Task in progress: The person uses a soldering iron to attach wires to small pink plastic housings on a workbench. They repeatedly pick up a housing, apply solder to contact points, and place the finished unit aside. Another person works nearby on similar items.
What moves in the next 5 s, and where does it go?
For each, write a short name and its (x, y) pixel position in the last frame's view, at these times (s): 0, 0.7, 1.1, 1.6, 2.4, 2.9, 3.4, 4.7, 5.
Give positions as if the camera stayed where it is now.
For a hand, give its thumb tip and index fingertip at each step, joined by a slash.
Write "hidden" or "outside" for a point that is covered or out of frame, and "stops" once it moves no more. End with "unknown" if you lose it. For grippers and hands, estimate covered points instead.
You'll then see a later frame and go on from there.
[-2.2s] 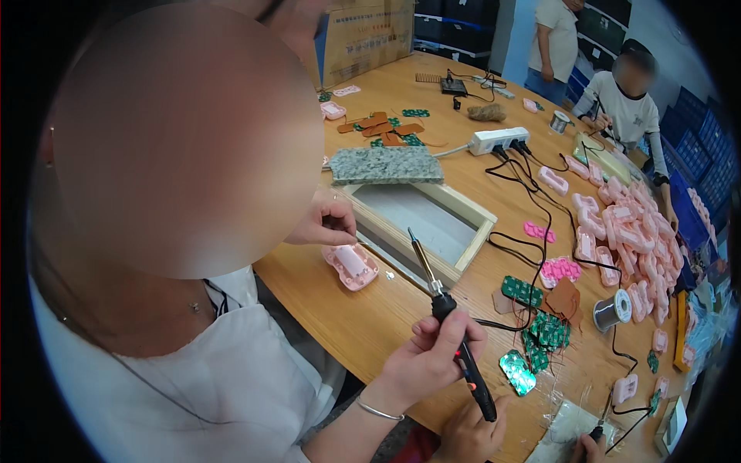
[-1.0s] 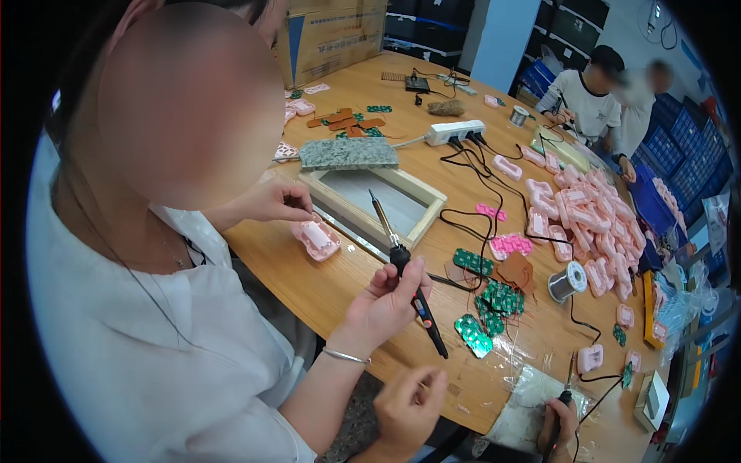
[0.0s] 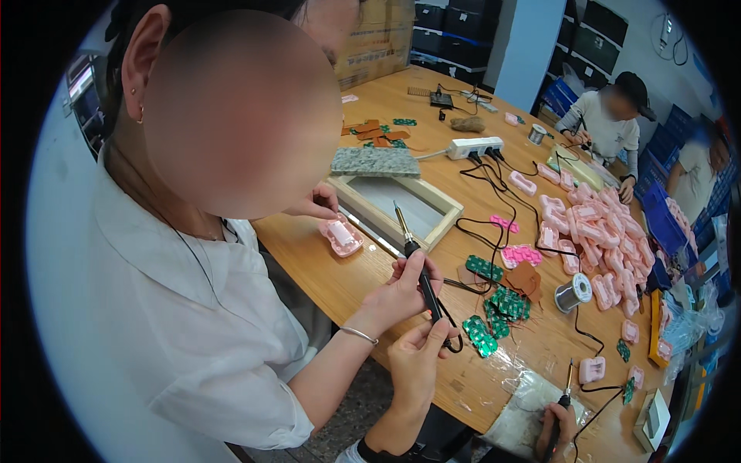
black soldering iron: (563, 404) (563, 404) (563, 403) (565, 401) (565, 400) (565, 401) (563, 401) (633, 433) (610, 442)
left hand: (445, 322)/(450, 324) (441, 329)/(452, 335) (443, 361)/(446, 366) (462, 362)/(451, 366) (462, 361)/(452, 367) (462, 361)/(451, 369) (462, 360)/(451, 370) (446, 360)/(437, 361) (579, 333)/(584, 325)
right hand: (551, 412)/(553, 407) (551, 412)/(551, 408) (551, 411)/(551, 409) (547, 425)/(555, 405) (553, 409)/(553, 405) (547, 413)/(555, 406) (551, 410)/(552, 406) (640, 431)/(638, 433) (614, 441)/(614, 442)

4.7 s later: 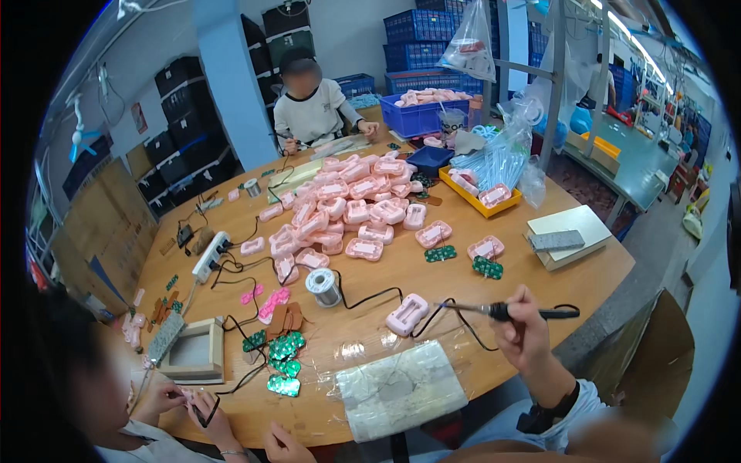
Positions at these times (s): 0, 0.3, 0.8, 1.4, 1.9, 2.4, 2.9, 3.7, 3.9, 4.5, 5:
black soldering iron: (507, 311) (513, 325) (519, 322) (518, 330) (518, 324) (509, 366) (499, 377) (497, 380) (499, 378) (493, 372) (492, 375)
pink plastic housing: (364, 249) (364, 249) (366, 250) (428, 383) stops
thin silver solder wire: hidden hidden hidden hidden (343, 353) (330, 370) stops
left hand: (276, 418)/(279, 422) (357, 307)/(353, 298) (363, 259)/(362, 254) (414, 369)/(406, 363) (394, 375)/(393, 370) (430, 395)/(426, 391) (435, 396)/(428, 391) (435, 394)/(429, 391) (435, 395)/(430, 391) (432, 386)/(427, 385) (433, 387)/(428, 384)
right hand: (512, 302)/(517, 302) (516, 321)/(522, 318) (523, 317)/(527, 316) (523, 324)/(526, 321) (528, 313)/(524, 313) (507, 377)/(514, 357) (497, 390)/(499, 374) (496, 393)/(497, 380) (496, 391)/(498, 378) (492, 384)/(493, 370) (491, 387)/(492, 374)

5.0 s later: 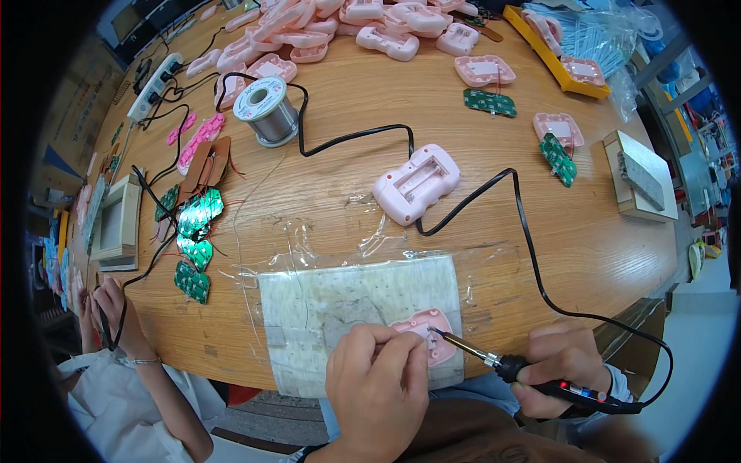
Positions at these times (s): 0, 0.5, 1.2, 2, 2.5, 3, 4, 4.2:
black soldering iron: (523, 372) (524, 370) (568, 331) (529, 327) (561, 336) (552, 358) (551, 377) (534, 379)
green circuit board with brown back and wires: (192, 281) (192, 281) (192, 281) (384, 419) (456, 428) (477, 452) hidden hidden
left hand: (420, 348)/(414, 345) (418, 346)/(414, 343) (335, 237)/(314, 203) (325, 405)/(334, 395) (403, 448)/(423, 447) (456, 453)/(457, 428) (422, 352)/(418, 352) (423, 355)/(417, 355)
right hand: (511, 387)/(527, 377) (511, 387)/(526, 376) (569, 349)/(587, 326) (492, 380)/(490, 339) (503, 390)/(521, 352) (487, 416)/(511, 386) (534, 398)/(563, 367) (517, 400)/(537, 379)

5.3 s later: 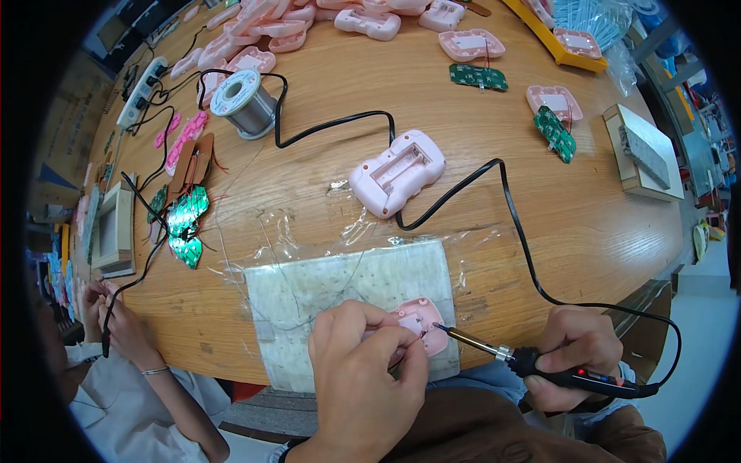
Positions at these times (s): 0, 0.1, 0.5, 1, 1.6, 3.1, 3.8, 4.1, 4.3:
black soldering iron: (535, 365) (535, 364) (532, 361) (523, 361) (539, 356) (568, 337) (577, 313) (584, 314) (576, 324)
pink plastic housing: (409, 330) (409, 329) (413, 331) (413, 330) (411, 331) (379, 343) (538, 69) stops
pale pink plastic housing: (397, 172) (397, 172) (397, 172) (397, 172) (397, 172) (397, 172) (419, 171) (415, 252) (396, 328)
left hand: (411, 346)/(408, 345) (412, 347)/(407, 344) (408, 337)/(403, 336) (407, 337)/(403, 337) (406, 338)/(400, 337) (390, 365)/(383, 346) (419, 180)/(390, 156) (410, 312)/(430, 293) (402, 369)/(408, 353)
right hand: (517, 382)/(545, 365) (518, 381)/(545, 364) (514, 379)/(539, 361) (509, 380)/(529, 365) (520, 375)/(546, 357) (549, 353)/(575, 333) (560, 325)/(585, 308) (570, 327)/(597, 309) (563, 338)/(591, 318)

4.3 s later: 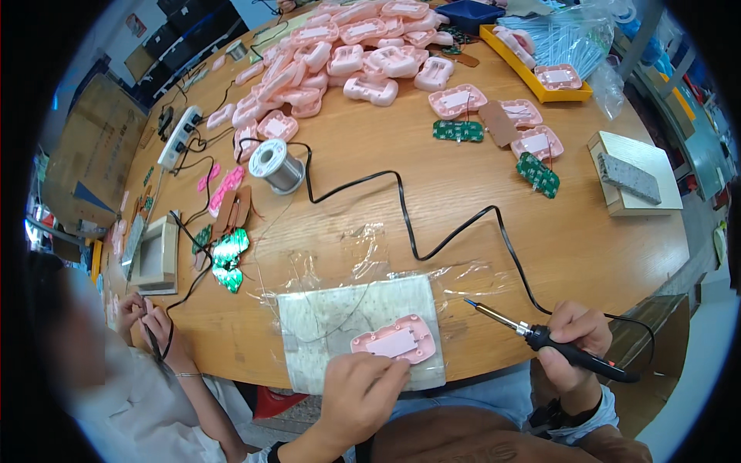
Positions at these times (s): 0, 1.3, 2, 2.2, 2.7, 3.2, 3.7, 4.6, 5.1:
black soldering iron: (546, 341) (508, 366) (501, 366) (497, 366) (503, 364) (505, 373) (507, 372) (525, 336) (537, 314)
left hand: (399, 378)/(400, 363) (404, 363)/(399, 357) (408, 361)/(402, 358) (408, 362)/(402, 357) (407, 360)/(402, 357) (409, 368)/(405, 364) (402, 367)/(398, 362) (239, 207)/(232, 207) (203, 227)/(210, 230)
right hand: (536, 354)/(560, 335) (496, 386)/(512, 364) (491, 383)/(500, 371) (489, 383)/(497, 370) (494, 381)/(505, 364) (495, 392)/(509, 373) (497, 388)/(511, 372) (519, 353)/(540, 333) (567, 355)/(561, 282)

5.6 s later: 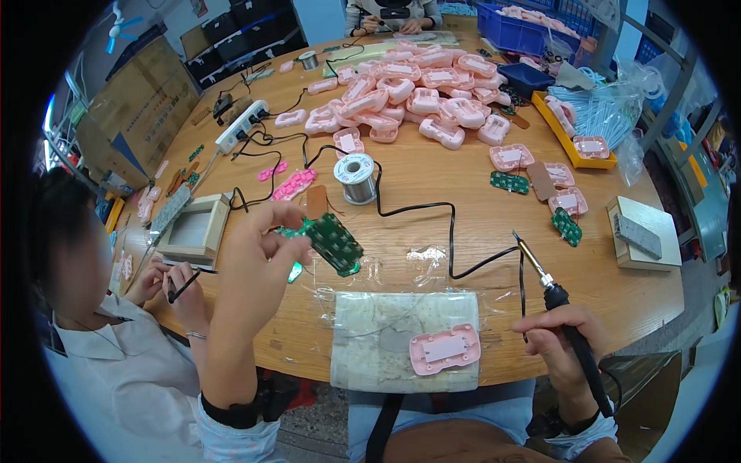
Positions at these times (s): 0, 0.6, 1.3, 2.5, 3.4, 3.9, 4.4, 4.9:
black soldering iron: (562, 311) (576, 297) (535, 336) (534, 378) (545, 370) (546, 363) (538, 352) (544, 343)
pale pink plastic housing: (445, 350) (445, 350) (445, 350) (454, 346) (453, 346) (459, 332) stops
green circuit board with wires: (335, 240) (505, 327) hidden hidden hidden hidden hidden hidden
left hand: (305, 241)/(298, 219) (443, 345)/(438, 307) (451, 369)/(454, 358) (456, 362)/(450, 358) (455, 360)/(453, 355) (457, 341)/(453, 338) (456, 335)/(452, 334) (457, 333)/(453, 333)
right hand: (526, 337)/(540, 318) (526, 323)/(564, 298) (510, 359)/(524, 336) (526, 392)/(538, 378) (536, 384)/(552, 368) (538, 376)/(555, 359) (528, 366)/(545, 349) (533, 359)/(547, 343)

